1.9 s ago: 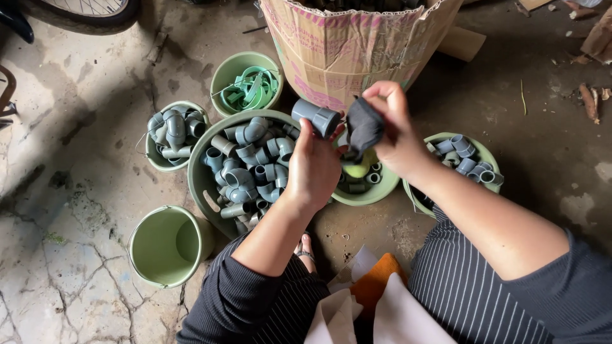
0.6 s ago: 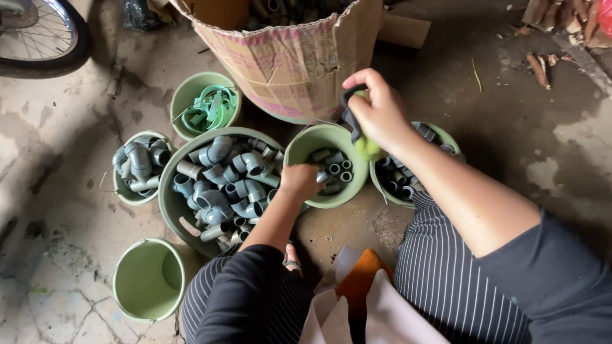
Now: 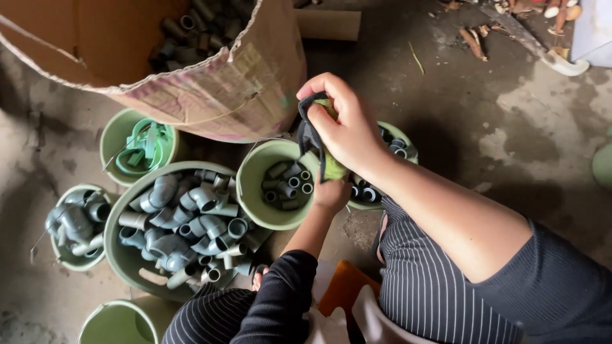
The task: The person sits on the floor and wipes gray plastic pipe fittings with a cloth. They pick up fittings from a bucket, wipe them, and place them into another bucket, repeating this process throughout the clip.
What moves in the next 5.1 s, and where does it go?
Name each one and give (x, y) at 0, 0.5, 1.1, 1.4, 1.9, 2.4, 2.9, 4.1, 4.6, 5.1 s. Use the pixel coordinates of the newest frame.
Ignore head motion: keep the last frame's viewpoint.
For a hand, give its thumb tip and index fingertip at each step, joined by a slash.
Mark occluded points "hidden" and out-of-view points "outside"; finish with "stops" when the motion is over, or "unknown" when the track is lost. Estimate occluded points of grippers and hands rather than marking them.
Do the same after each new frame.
green and gray cloth: (320, 139) (337, 138) (336, 127) (317, 155) (252, 226) (256, 216) (243, 235) (244, 237) (249, 228) (237, 226)
gray pipe fitting: hidden hidden (261, 179) (240, 207) (217, 208) (223, 215) (221, 230) hidden (223, 204) (224, 190)
left hand: (350, 184)/(346, 169) (362, 182)/(354, 177) (274, 181)/(258, 161) (228, 205)/(208, 178) (216, 204)/(216, 180) (228, 243)/(228, 202) (214, 237)/(225, 202) (208, 218)/(249, 190) (222, 213)/(236, 208) (218, 202)/(234, 177)
right hand: (313, 109)/(297, 95) (329, 107)/(315, 94) (343, 91)/(309, 84) (325, 155)/(308, 140) (244, 198)/(245, 191) (245, 212)/(248, 207) (235, 235)/(228, 213) (223, 223)/(219, 216) (228, 189)/(218, 190) (215, 204)/(201, 188)

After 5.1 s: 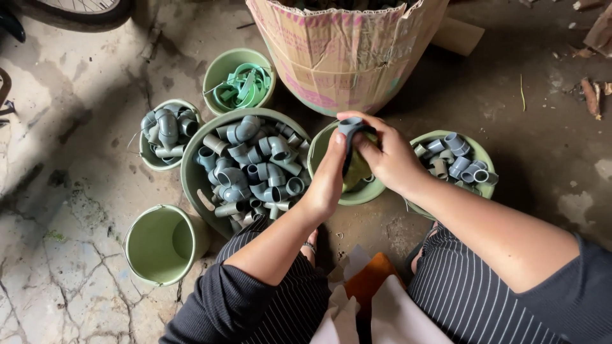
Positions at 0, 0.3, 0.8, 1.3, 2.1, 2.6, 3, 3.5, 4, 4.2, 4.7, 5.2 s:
green and gray cloth: (357, 161) (362, 175) (352, 159) (340, 198) (370, 184) (351, 193) (360, 146) (353, 192) (367, 150) (354, 156) (362, 158) (364, 165)
gray pipe fitting: (351, 128) (351, 131) (342, 154) (338, 150) (333, 144) (335, 149) (332, 131) (331, 130) (349, 137) (339, 136) (334, 137) (333, 128)
left hand: (346, 135)/(361, 121) (360, 143)/(359, 115) (340, 166)/(341, 133) (339, 160)/(346, 138) (327, 138)/(329, 122) (332, 159)/(328, 117) (334, 135)/(345, 142) (318, 130)/(349, 139) (339, 139)/(362, 145) (336, 134)/(365, 139) (333, 155)/(353, 135) (336, 143)/(336, 123)
right hand: (349, 133)/(339, 116) (363, 115)/(340, 115) (343, 172)/(339, 126) (360, 144)/(348, 166) (343, 162)/(357, 145) (347, 162)/(337, 160) (354, 151)/(358, 138) (335, 167)/(350, 155) (334, 165)/(355, 127) (341, 142)/(346, 130) (339, 159)/(342, 121) (362, 124)/(369, 104)

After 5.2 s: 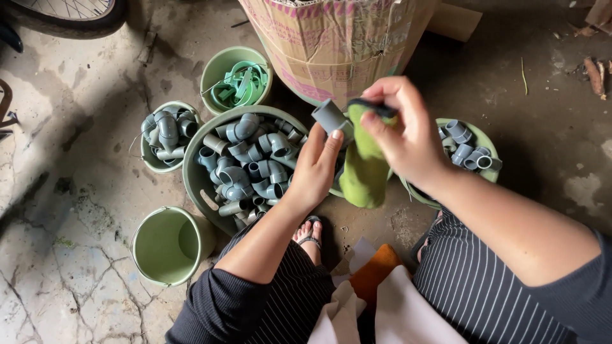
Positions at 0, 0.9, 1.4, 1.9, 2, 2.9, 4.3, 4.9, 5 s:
green and gray cloth: (366, 155) (373, 192) (477, 130) (504, 236) (522, 212) (504, 124) (384, 198) (373, 170) (376, 173)
gray pipe fitting: (333, 120) (378, 166) (331, 138) (355, 168) hidden hidden hidden hidden hidden
gray pipe fitting: hidden hidden hidden hidden hidden hidden (356, 136) (344, 114) (339, 114)
left hand: (336, 136)/(336, 115) (381, 171)/(373, 145) (337, 152)/(322, 149) (358, 175)/(349, 156) (388, 180)/(384, 159) (430, 154)/(425, 145) (346, 148)/(349, 102) (342, 122)/(343, 113) (323, 117)/(336, 109)
right hand: (363, 113)/(368, 93) (382, 104)/(352, 128) (389, 185)/(390, 176) (600, 324)/(484, 247) (492, 274)/(506, 203) (483, 130)/(506, 93) (354, 113)/(348, 133) (361, 94)/(349, 100) (353, 99)/(354, 115)

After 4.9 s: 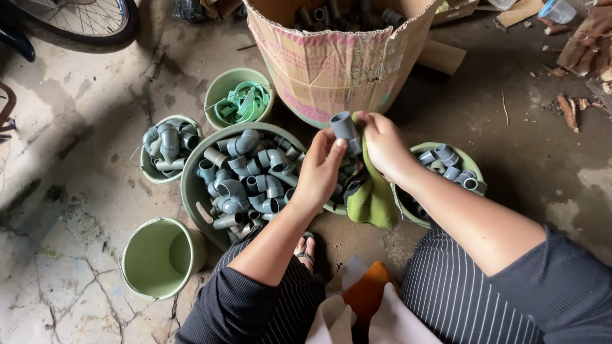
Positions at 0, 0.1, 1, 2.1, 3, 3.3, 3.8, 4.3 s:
green and gray cloth: (371, 186) (374, 189) (375, 194) (353, 175) (357, 148) (344, 172) (394, 123) (434, 138)
gray pipe fitting: (346, 133) (341, 133) (341, 171) (320, 135) (339, 145) (339, 149) (335, 181) hidden
left hand: (345, 139)/(346, 132) (327, 134)/(339, 128) (337, 143)/(354, 177) (317, 137)/(328, 131) (347, 155)/(337, 152) (335, 143)/(343, 161) (338, 185)/(319, 193) (362, 204)/(351, 198)
right hand: (362, 116)/(351, 121) (355, 120)/(355, 134) (339, 146)/(343, 153) (391, 114)/(364, 109) (356, 119)/(350, 121) (344, 128)/(343, 127) (384, 97)/(389, 109) (419, 105)/(420, 112)

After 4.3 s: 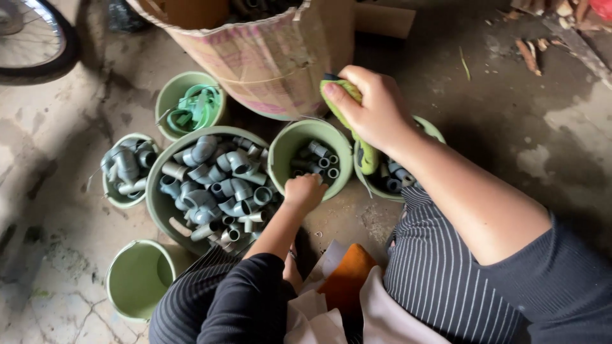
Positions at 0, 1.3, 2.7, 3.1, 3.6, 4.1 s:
green and gray cloth: (352, 117) (354, 101) (268, 137) (265, 151) (267, 142) (241, 162)
gray pipe fitting: hidden (337, 150) (263, 121) (252, 129) (264, 137) (253, 147)
left hand: (327, 188)/(316, 185) (355, 156)/(353, 149) (244, 114)/(266, 105) (226, 125)/(251, 107) (235, 117)/(259, 118) (223, 129)/(252, 129)
right hand: (326, 87)/(334, 92) (340, 99)/(347, 97) (260, 146)/(252, 124) (250, 156)/(249, 141) (251, 138)/(259, 136) (227, 159)/(225, 140)

